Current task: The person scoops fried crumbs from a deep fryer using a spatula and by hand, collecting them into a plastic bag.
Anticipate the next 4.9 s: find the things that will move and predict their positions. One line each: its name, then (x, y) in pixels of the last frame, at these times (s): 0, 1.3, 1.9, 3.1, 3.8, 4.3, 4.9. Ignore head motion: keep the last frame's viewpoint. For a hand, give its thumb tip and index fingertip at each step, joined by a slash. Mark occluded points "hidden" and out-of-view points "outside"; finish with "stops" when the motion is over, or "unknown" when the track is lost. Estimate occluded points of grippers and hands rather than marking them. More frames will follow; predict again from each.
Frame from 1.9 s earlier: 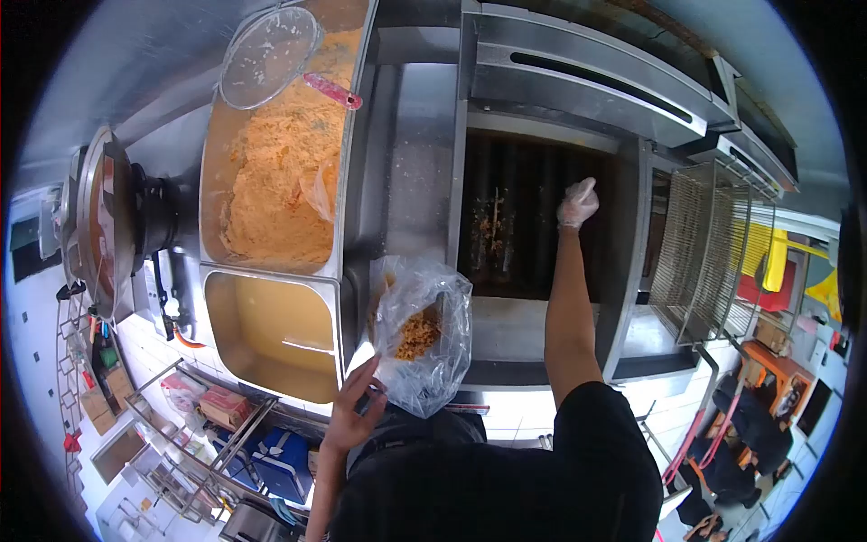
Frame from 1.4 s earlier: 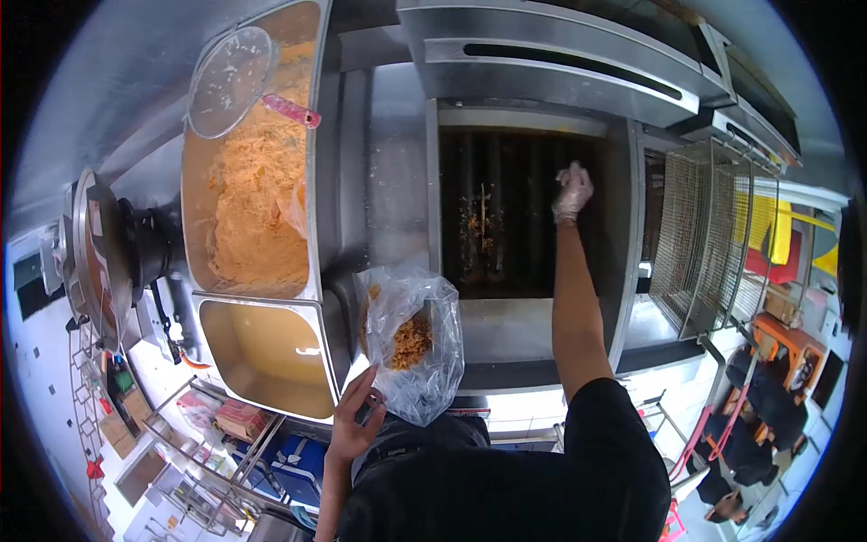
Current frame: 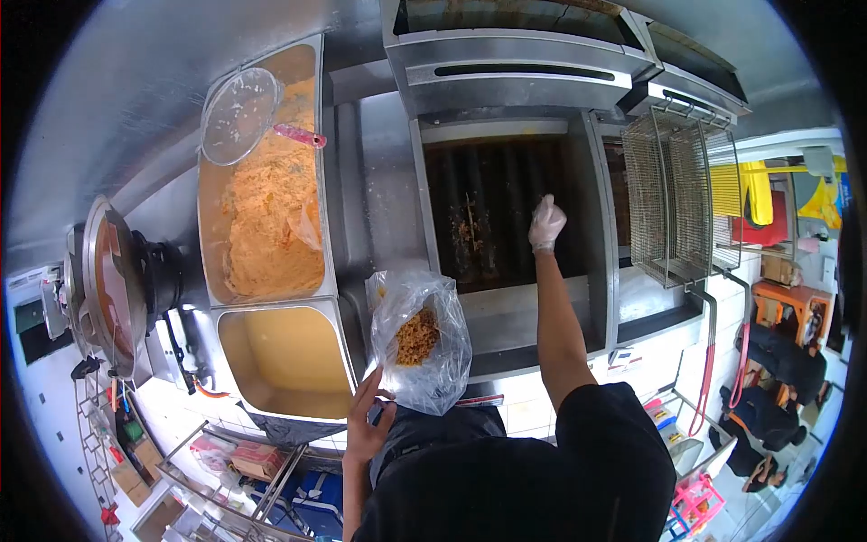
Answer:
slotted metal spatula: (539, 198) (592, 206) hidden hidden hidden hidden hidden
left hand: (391, 406)/(381, 369) (405, 396)/(402, 360) (413, 391)/(406, 353) (406, 397)/(398, 358) (402, 410)/(394, 371) (392, 394)/(379, 356) (422, 384)/(401, 343)
right hand: (547, 195)/(539, 216) (561, 217)/(563, 234) (540, 148)/(537, 164) (551, 181)/(548, 198) (570, 196)/(571, 203) (561, 216)/(553, 229) (541, 167)/(540, 177)

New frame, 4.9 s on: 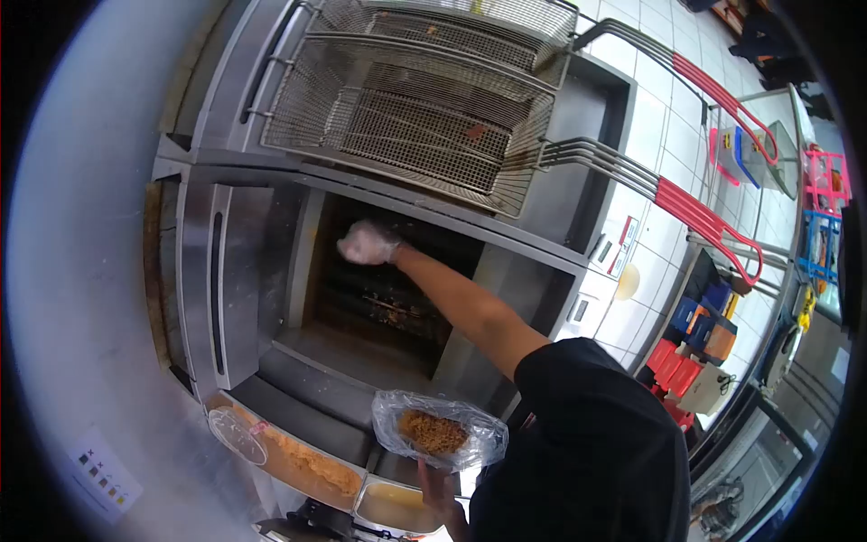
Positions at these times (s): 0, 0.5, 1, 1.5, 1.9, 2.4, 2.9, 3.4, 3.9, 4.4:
left hand: (450, 478)/(420, 461) (450, 469)/(429, 447) (457, 412)/(435, 388) (453, 419)/(429, 397) (448, 474)/(422, 457) stops
right hand: (343, 249)/(355, 249) (380, 248)/(386, 245) (373, 241)/(390, 252) (395, 249)/(404, 251) (350, 254)/(358, 253) (361, 260)/(381, 262) (367, 243)/(387, 248) (349, 257)/(358, 250) (356, 237)/(373, 244) (366, 230)/(384, 245)

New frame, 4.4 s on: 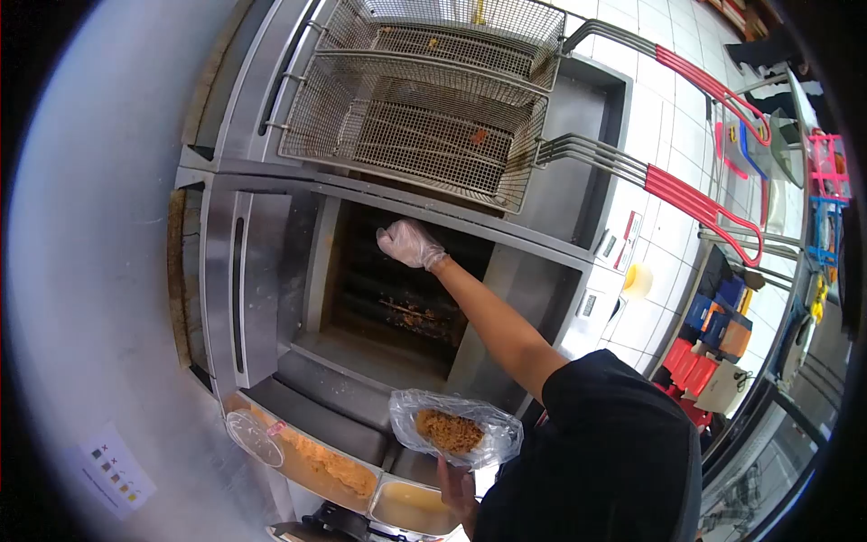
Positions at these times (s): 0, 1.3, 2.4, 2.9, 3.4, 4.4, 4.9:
slotted metal spatula: hidden (381, 225) (404, 235) (391, 296) (400, 279) (415, 252) (407, 249)
left hand: (466, 475)/(439, 457) (463, 474)/(438, 458) (474, 486)/(443, 474) (477, 494)/(448, 483) (483, 489)/(453, 477) (482, 488)/(452, 474) (484, 494)/(452, 483)
right hand: (380, 234)/(397, 248) (366, 250)/(382, 250) (403, 239)/(420, 242) (393, 298)/(406, 296) (362, 292)/(363, 288) (412, 246)/(425, 255) (411, 247)/(422, 257)

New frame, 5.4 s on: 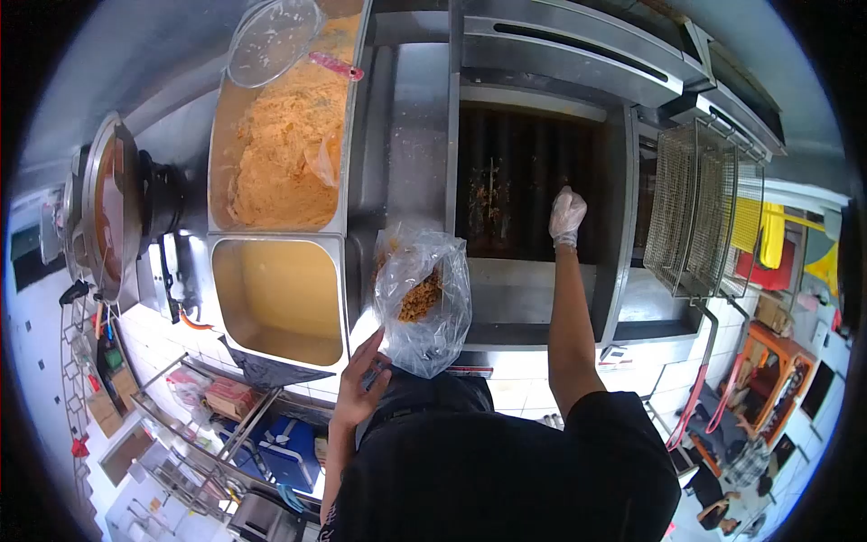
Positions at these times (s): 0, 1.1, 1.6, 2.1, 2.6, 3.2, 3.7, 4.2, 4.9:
slotted metal spatula: (565, 183) hidden (567, 187) (550, 174) hidden hidden (542, 208) (556, 240) (541, 258)
left hand: (387, 375)/(381, 334) (394, 350)/(391, 310) (392, 356)/(392, 315) (392, 360)/(392, 321) (396, 360)/(394, 319) (387, 375)/(387, 334) (380, 380)/(375, 343) (377, 370)/(373, 337) (373, 365)/(366, 333)
right hand: (565, 189)/(557, 207) (561, 149)/(560, 163) (565, 191)/(559, 205) (535, 188)/(541, 200) (498, 172)/(501, 177) (497, 200)/(500, 207) (546, 179)/(545, 198) (619, 204)/(607, 223) (621, 278)/(604, 294)

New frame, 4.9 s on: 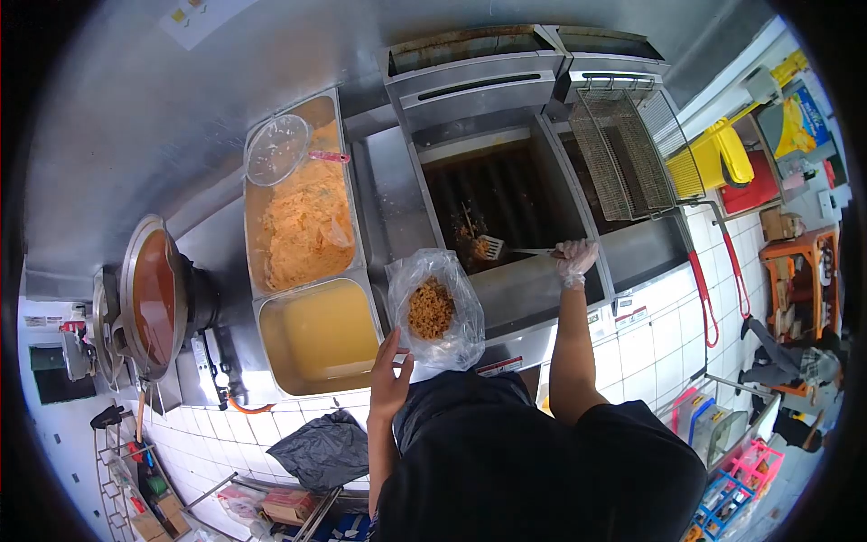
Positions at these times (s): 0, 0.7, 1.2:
slotted metal spatula: (522, 251) (501, 281) (480, 318)
right hand: (590, 236)/(583, 254) (612, 264)/(608, 296) (528, 324)/(541, 335)

